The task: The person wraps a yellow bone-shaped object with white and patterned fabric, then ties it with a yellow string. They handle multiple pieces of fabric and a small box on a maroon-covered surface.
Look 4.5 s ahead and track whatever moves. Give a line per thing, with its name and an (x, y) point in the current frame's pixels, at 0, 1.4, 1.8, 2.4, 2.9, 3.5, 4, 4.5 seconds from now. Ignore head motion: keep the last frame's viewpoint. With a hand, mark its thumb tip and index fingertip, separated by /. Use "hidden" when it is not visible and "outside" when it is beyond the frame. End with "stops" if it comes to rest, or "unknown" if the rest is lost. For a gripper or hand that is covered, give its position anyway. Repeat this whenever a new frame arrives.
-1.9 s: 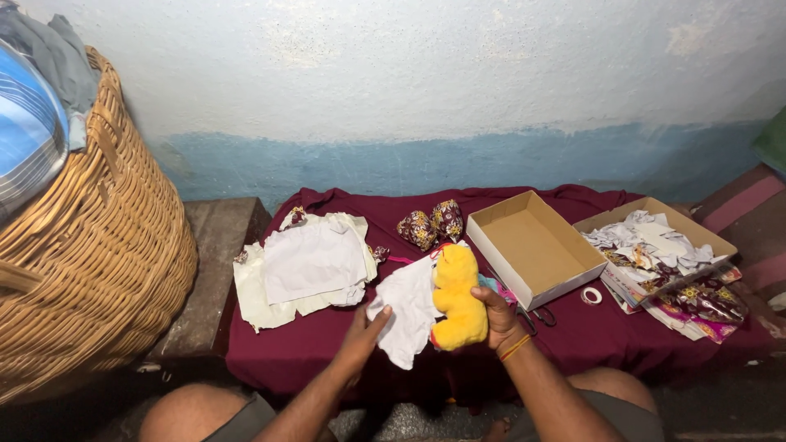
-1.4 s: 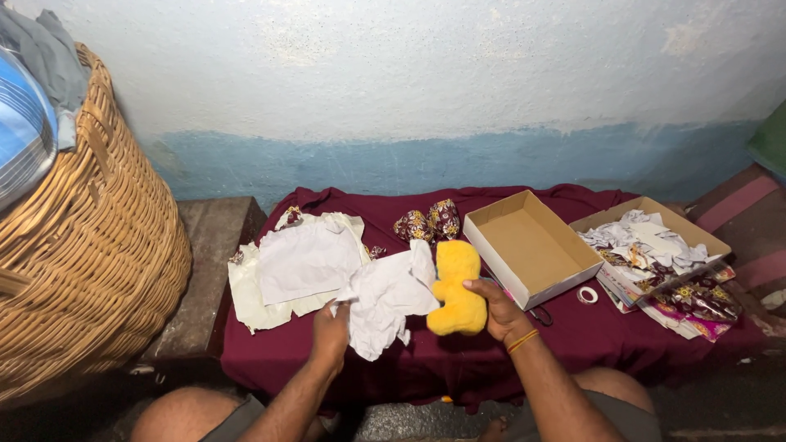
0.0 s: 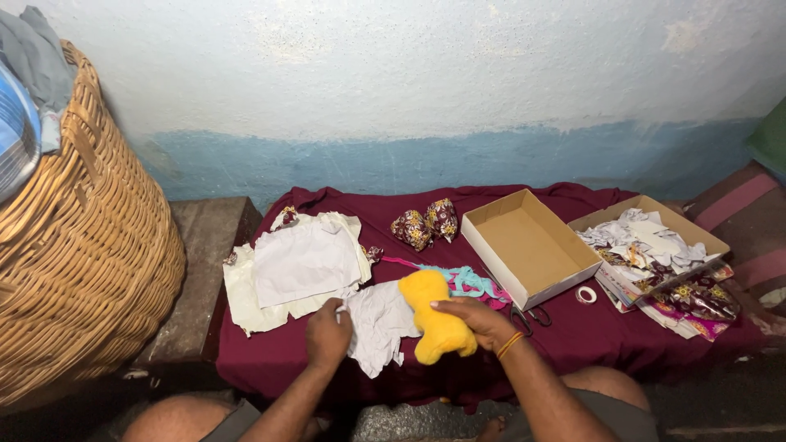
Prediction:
yellow plush teddy bear: (436, 317) (459, 309) (470, 320) (449, 294) (421, 302) (383, 316) (388, 318) (389, 318)
crumpled white paper sheet: (378, 324) (398, 319) (401, 336) (398, 312) (390, 312) (428, 297) stops
left hand: (345, 309)/(339, 300) (405, 357)/(410, 352) (342, 297)/(355, 300) (359, 327)/(361, 325) (365, 333)/(364, 333) (373, 340)/(368, 344) stops
right hand: (435, 304)/(425, 311) (467, 312)/(452, 295) (480, 321)/(460, 308) (448, 304)/(460, 279) (429, 298)/(416, 296) (381, 343)/(394, 315) (390, 355)/(401, 310) (390, 346)/(401, 310)

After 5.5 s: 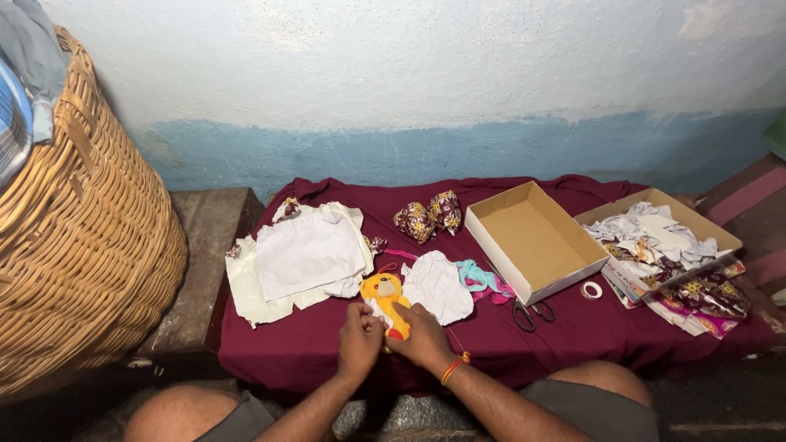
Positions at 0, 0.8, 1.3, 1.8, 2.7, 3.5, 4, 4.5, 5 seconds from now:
crumpled white paper sheet: (430, 291) (431, 291) (431, 288) (424, 286) (390, 291) (398, 293) stops
left hand: (378, 318)/(370, 311) (388, 318)/(380, 318) (391, 317)/(383, 319) (395, 315)/(379, 318) (389, 317)/(375, 315) (384, 300)/(390, 313) (384, 303)/(389, 317) (393, 308)/(387, 313) (393, 305)/(386, 300)
right hand: (388, 341)/(395, 303) (385, 343)/(396, 303) (385, 345)/(396, 304) (436, 291)/(457, 277) (389, 319)/(393, 308) (380, 343)/(389, 326) (382, 339)/(392, 338) (403, 319)/(410, 305) (388, 348)/(410, 297)

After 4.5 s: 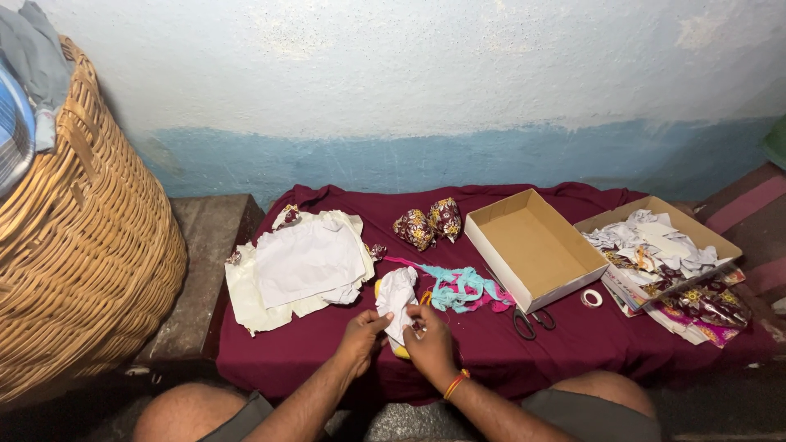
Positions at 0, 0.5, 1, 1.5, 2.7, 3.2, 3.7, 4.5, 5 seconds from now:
yellow plush teddy bear: (398, 313) (396, 311) (391, 301) (402, 308) (415, 317) (391, 336) (396, 339) (412, 329) (407, 333)
crumpled white paper sheet: (398, 304) (396, 305) (395, 304) (406, 319) (417, 324) (396, 346) (403, 354) (414, 337) (410, 341)
left hand: (391, 314)/(385, 319) (391, 311)/(384, 307) (403, 324)/(377, 301) (338, 281)/(359, 279) (345, 283)/(341, 276) (383, 310)/(380, 294) (391, 316)/(389, 296) (287, 280)/(243, 283) (290, 285)/(259, 285)
right hand: (401, 325)/(407, 312) (386, 355)/(408, 303) (405, 335)/(414, 286) (413, 329)/(402, 300) (437, 319)/(403, 307) (413, 339)/(387, 334) (402, 323)/(387, 324) (411, 311)/(400, 314) (405, 315)/(396, 318)

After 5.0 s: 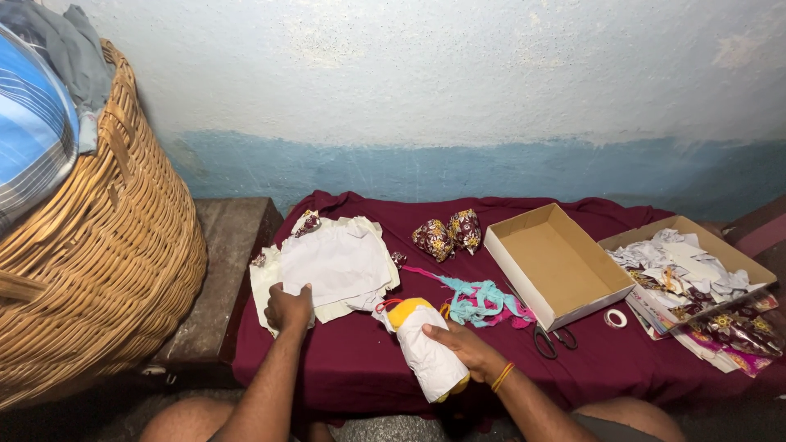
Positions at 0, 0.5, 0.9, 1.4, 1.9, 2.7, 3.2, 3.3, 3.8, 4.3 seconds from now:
yellow plush teddy bear: (427, 345) (435, 335) (498, 304) (491, 311) (506, 294) (430, 326) (422, 326) (421, 326) stops
crumpled white paper sheet: (430, 354) (437, 344) (498, 304) (492, 315) (505, 296) (431, 334) (423, 335) (422, 335) (418, 339) hidden
flat white paper sheet: (332, 264) (327, 255) (406, 264) (427, 330) (424, 329) (403, 336) (412, 334) (412, 334) (416, 335) (417, 330)
left hand: (309, 288)/(278, 287) (291, 260)/(293, 258) (367, 296)/(373, 290) (395, 348)/(400, 345) (376, 334)/(371, 346) (382, 335)/(373, 339) (401, 330)/(393, 325) (401, 331)/(394, 325) (404, 334)/(397, 331) (408, 332)/(403, 329)
right hand: (426, 326)/(416, 328) (434, 317)/(424, 321) (506, 283)/(493, 283) (491, 295)/(483, 292) (510, 275)/(505, 273) (425, 317)/(441, 317) (414, 319)/(435, 314) (411, 319)/(432, 314) (406, 329)/(428, 320) (409, 322)/(424, 323)

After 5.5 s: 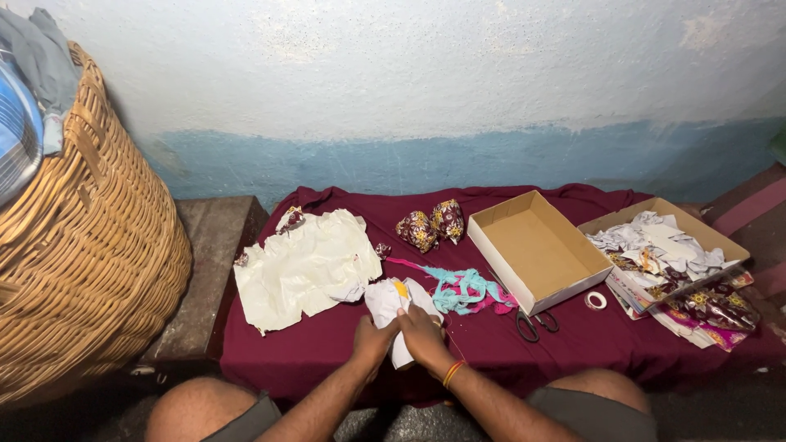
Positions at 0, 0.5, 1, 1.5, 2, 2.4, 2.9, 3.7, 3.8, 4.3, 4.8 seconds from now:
yellow plush teddy bear: (405, 319) (403, 319) (409, 323) (411, 323) (393, 321) (388, 319) (386, 315) hidden hidden hidden hidden
flat white paper sheet: (400, 317) (398, 318) (400, 322) (403, 321) (391, 321) (387, 319) (385, 315) (394, 333) (395, 330) (397, 330) (396, 338)
left hand: (402, 318)/(386, 317) (399, 310)/(388, 314) (406, 315)/(384, 310) (406, 315)/(379, 312) (402, 318)/(361, 302) (397, 313)/(363, 303) (395, 308)/(360, 308) (373, 337)/(390, 305) (378, 342)/(391, 306) (386, 335)/(387, 321) (388, 326)/(379, 326)
right hand: (400, 312)/(405, 317) (390, 328)/(397, 309) (424, 293)/(410, 304) (426, 308)/(432, 308) (406, 321)/(409, 316) (385, 364)/(400, 306) (392, 350)/(398, 305) (411, 346)/(389, 319) (419, 339)/(397, 313) (410, 352)/(404, 316) (407, 327)/(415, 324)

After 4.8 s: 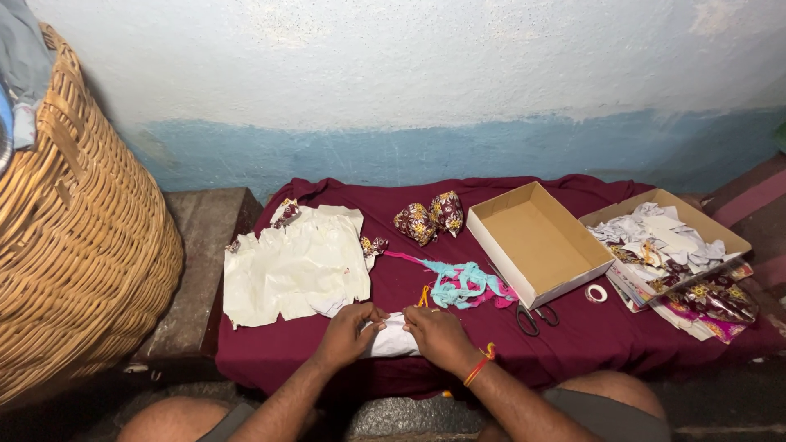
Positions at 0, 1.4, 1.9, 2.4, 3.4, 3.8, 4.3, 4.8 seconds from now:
flat white paper sheet: (392, 336) (399, 356) (396, 358) (400, 360) (398, 366) (400, 363) (400, 359) (441, 317)
left hand: (384, 324)/(375, 324) (387, 350)/(385, 333) (387, 354)/(383, 332) (390, 356)/(388, 337) (386, 375)/(378, 347) (392, 374)/(394, 340) (391, 367)/(400, 329) (267, 288)/(221, 278)
right hand: (404, 325)/(412, 322) (410, 349)/(418, 343) (404, 367)/(410, 357) (405, 363)/(414, 352) (405, 378)/(394, 339) (392, 393)/(384, 329) (396, 379)/(384, 332) (426, 322)/(432, 290)

